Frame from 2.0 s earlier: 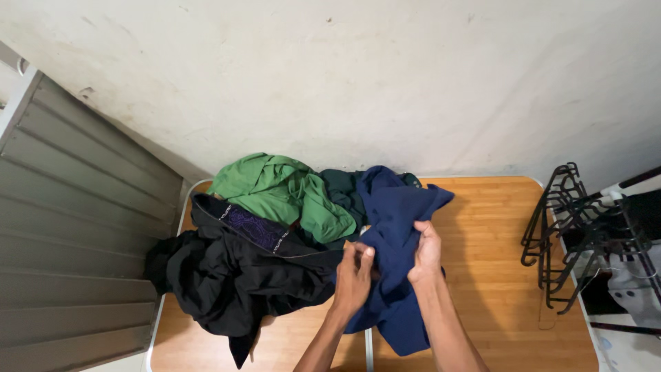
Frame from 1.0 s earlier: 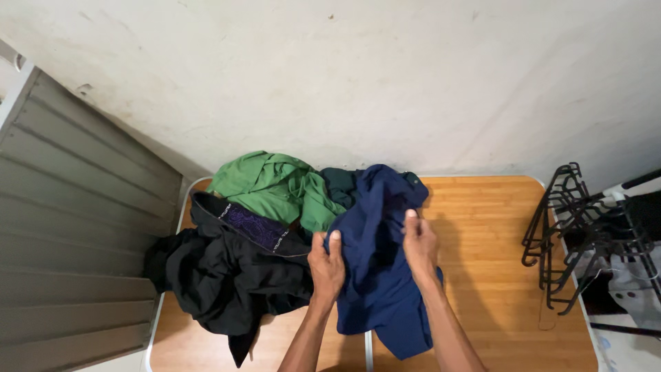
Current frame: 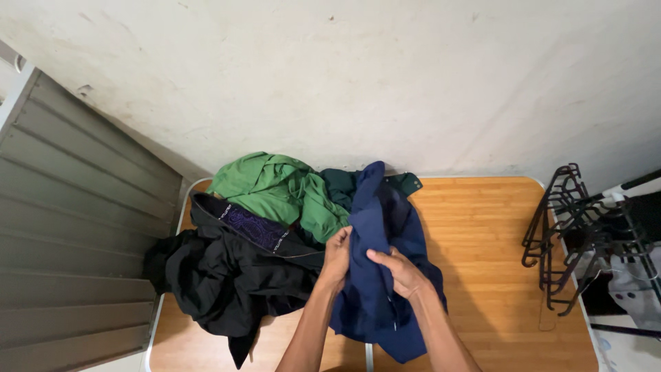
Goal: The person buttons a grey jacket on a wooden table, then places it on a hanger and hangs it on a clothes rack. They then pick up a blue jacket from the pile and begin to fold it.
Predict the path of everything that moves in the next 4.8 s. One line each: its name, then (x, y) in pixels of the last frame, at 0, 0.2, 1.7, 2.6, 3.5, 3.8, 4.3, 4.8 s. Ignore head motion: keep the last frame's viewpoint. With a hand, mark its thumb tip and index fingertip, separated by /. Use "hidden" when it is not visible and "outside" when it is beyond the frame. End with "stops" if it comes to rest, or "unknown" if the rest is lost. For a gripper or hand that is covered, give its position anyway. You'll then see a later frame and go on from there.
left hand: (351, 228)/(363, 229) (351, 228)/(363, 231) (352, 241)/(354, 243) (367, 251)/(357, 228) (353, 243)/(357, 246) (346, 240)/(351, 237) (347, 229)/(350, 231) (344, 228)/(339, 230)
right hand: (372, 251)/(361, 249) (362, 274)/(359, 273) (377, 235)/(367, 232) (374, 233)/(378, 247) (401, 220)/(396, 229) (400, 224)/(402, 227) (388, 232)/(383, 227) (392, 235)/(376, 239)

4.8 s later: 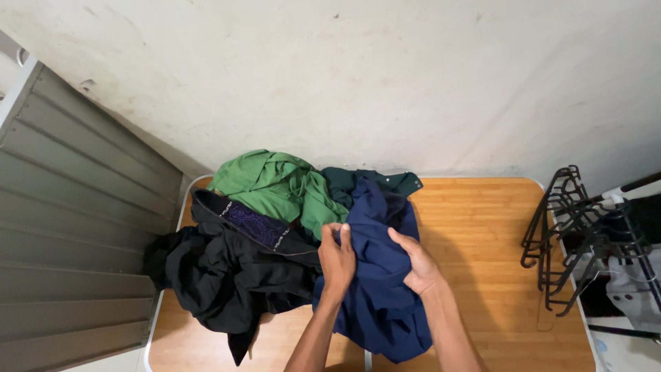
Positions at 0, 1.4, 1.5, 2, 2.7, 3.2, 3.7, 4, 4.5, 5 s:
left hand: (345, 224)/(340, 226) (362, 229)/(359, 236) (361, 228)/(360, 237) (366, 236)/(358, 236) (351, 236)/(358, 241) (349, 230)/(354, 246) (351, 233)/(343, 234) (364, 241)/(352, 239) (353, 233)/(350, 248) (336, 229)/(347, 226)
right hand: (393, 232)/(377, 235) (372, 240)/(384, 231) (371, 240)/(378, 234) (382, 234)/(377, 245) (362, 246)/(373, 235) (382, 240)/(374, 240) (387, 239)/(372, 239) (392, 239)/(376, 232) (371, 244)/(388, 236) (388, 239)/(389, 242)

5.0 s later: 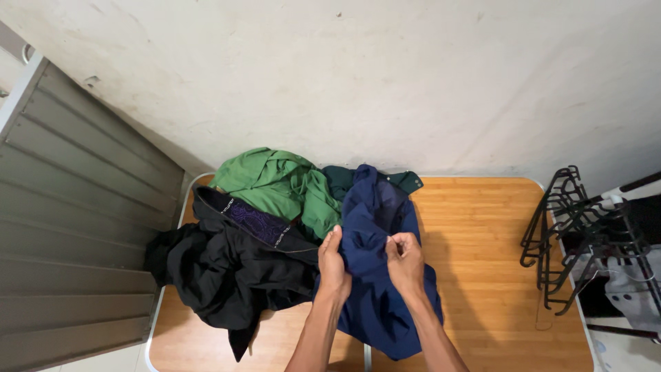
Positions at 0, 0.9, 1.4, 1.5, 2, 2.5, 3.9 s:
left hand: (336, 228)/(348, 224) (358, 227)/(359, 233) (347, 232)/(342, 231) (349, 236)/(346, 228) (356, 229)/(353, 237) (359, 227)/(358, 234) (336, 225)/(342, 229)
right hand: (388, 237)/(390, 241) (381, 237)/(384, 238) (402, 230)/(405, 237) (401, 230)/(403, 235) (392, 230)/(389, 232) (377, 239)/(384, 220) (384, 237)/(383, 237)

